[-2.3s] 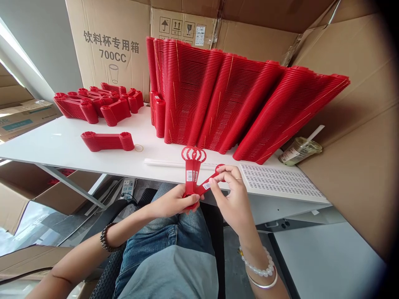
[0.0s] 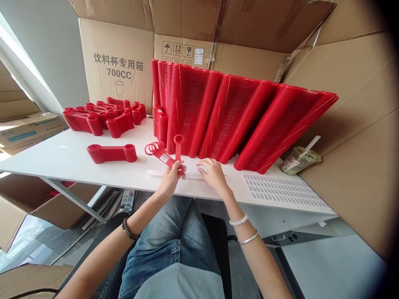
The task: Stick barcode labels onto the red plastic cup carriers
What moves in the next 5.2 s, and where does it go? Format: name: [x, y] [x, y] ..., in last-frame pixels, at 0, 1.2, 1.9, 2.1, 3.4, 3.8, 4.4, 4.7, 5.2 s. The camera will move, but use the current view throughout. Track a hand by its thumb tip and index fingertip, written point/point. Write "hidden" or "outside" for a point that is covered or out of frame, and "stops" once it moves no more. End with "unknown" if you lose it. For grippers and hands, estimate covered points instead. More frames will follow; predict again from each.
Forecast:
bunch of red plastic cup carriers: [170, 158] [171, 161] [171, 161] [170, 162] [177, 163] stops
left hand: [180, 160]/[181, 162] [181, 166]/[181, 169] [181, 167]/[181, 169] [181, 166]/[181, 169] [188, 177]/[192, 179] [189, 177]/[192, 180] stops
right hand: [199, 169]/[195, 168] [194, 175]/[187, 176] [192, 177]/[191, 176] [193, 176]/[193, 176] [195, 159]/[199, 137] [194, 161]/[198, 138] [195, 161]/[199, 140] [196, 160]/[197, 139] [201, 157]/[216, 138]

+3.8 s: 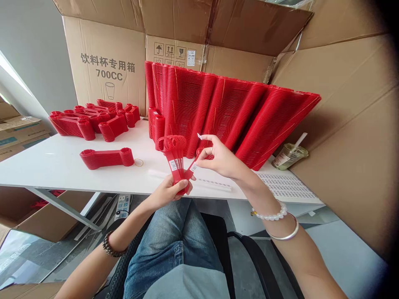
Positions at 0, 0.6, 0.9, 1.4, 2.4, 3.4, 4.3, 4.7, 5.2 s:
bunch of red plastic cup carriers: [178, 164] [178, 165] [177, 165] [178, 166] [181, 169] [182, 168] [196, 184] [201, 205] [210, 198]
left hand: [191, 178]/[194, 180] [190, 177]/[194, 181] [191, 178]/[195, 182] [192, 179]/[196, 183] [191, 179]/[196, 184] [193, 182]/[197, 186] [197, 204]/[202, 209] [199, 225]/[203, 230] [210, 210]/[204, 206]
right hand: [195, 162]/[197, 139] [195, 162]/[198, 141] [196, 160]/[197, 139] [201, 157]/[215, 139] [199, 157]/[202, 162] [196, 165]/[200, 170] [220, 161]/[212, 159] [207, 172]/[203, 177] [218, 175]/[216, 182]

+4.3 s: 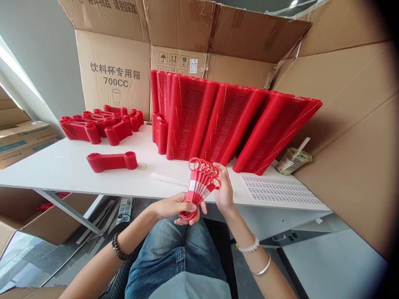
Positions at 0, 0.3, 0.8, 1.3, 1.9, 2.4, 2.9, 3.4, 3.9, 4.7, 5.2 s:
bunch of red plastic cup carriers: [198, 188] [203, 209] [212, 202] [181, 148] [122, 145] [146, 156] stops
left hand: [200, 207]/[204, 213] [202, 229]/[206, 235] [212, 214]/[207, 210] [150, 148]/[148, 149] [116, 141]/[110, 142] unknown
right hand: [222, 164]/[215, 163] [209, 176]/[205, 180] [220, 179]/[218, 185] [233, 172]/[231, 170] [220, 176]/[220, 174] [192, 207]/[192, 207] [184, 250]/[178, 233] [186, 265]/[174, 241] [212, 253]/[198, 236] [219, 204]/[222, 205] [273, 167]/[277, 166]

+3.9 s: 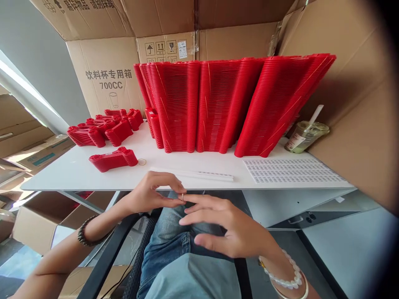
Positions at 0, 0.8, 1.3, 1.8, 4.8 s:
green drink cup with straw: [305, 137] [305, 137] [301, 136] [305, 137] [246, 188]
left hand: [185, 203]/[182, 196] [211, 193]/[217, 187] [200, 189]/[200, 186] [191, 185]/[191, 184] [217, 242]/[205, 182]
right hand: [194, 235]/[182, 220] [211, 190]/[217, 190] [280, 146]/[285, 144] [300, 138]/[309, 137] [212, 213]/[211, 184]

